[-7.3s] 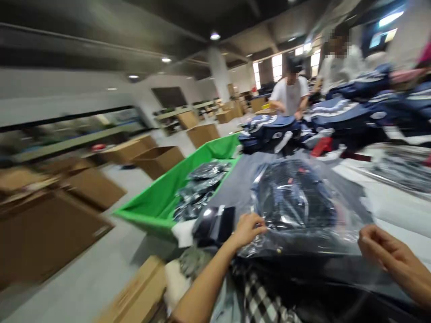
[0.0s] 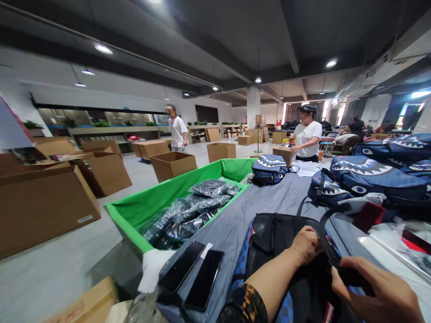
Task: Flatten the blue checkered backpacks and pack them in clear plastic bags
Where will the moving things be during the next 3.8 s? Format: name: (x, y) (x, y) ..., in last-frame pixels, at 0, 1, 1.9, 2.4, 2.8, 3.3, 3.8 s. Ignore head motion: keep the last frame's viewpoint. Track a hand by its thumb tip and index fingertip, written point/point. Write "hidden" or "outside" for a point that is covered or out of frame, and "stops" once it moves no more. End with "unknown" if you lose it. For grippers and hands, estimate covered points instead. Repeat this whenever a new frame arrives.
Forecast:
blue checkered backpack: (293, 269) (293, 276) (305, 322) (300, 303) (298, 291) (300, 303) (303, 284)
left hand: (324, 245)/(323, 251) outside (276, 260)/(278, 246) (296, 241)/(284, 227) (302, 254)/(296, 237) outside outside/(316, 306)
right hand: (335, 269)/(339, 271) (297, 234)/(295, 218) (315, 274)/(314, 256) (295, 242)/(303, 239) (303, 255)/(300, 244) (298, 264)/(295, 251) outside

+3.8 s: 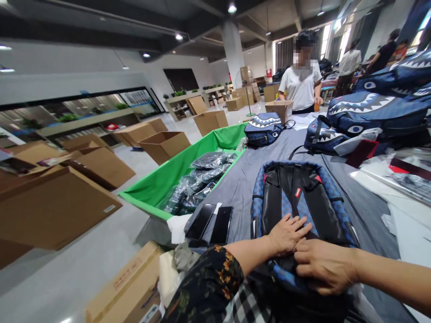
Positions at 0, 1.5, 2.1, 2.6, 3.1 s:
blue checkered backpack: (300, 215) (302, 225) (294, 219) stops
clear plastic bag: hidden hidden (425, 210) (413, 204) hidden
left hand: (306, 241)/(310, 227) (308, 217)/(305, 198) (297, 212)/(300, 197) (299, 213)/(300, 197) (304, 213)/(301, 196)
right hand: (309, 283)/(302, 279) (315, 186)/(311, 180) (374, 189)/(375, 191) (390, 194)/(388, 198) unknown

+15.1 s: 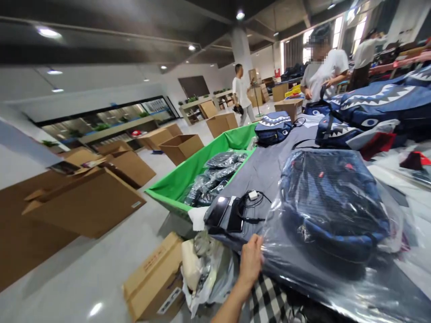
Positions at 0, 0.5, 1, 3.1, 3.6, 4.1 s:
clear plastic bag: (333, 224) (338, 228) (334, 212) (327, 203) stops
left hand: (264, 234)/(262, 247) (257, 258)/(270, 255) (261, 223)/(266, 231) (318, 228)/(311, 233) (322, 231)/(318, 236) (325, 235)/(319, 236)

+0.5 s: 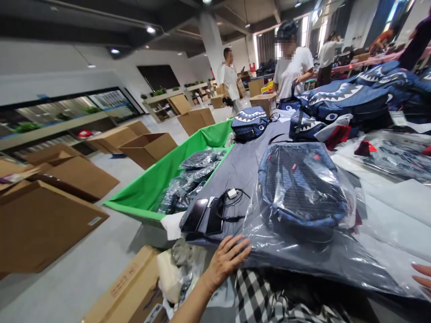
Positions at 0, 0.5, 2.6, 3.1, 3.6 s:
clear plastic bag: (310, 215) (307, 201) (301, 194) stops
left hand: (239, 256)/(251, 250) (240, 221)/(246, 227) (293, 218)/(288, 223) (297, 220)/(294, 225) (299, 223)/(294, 225)

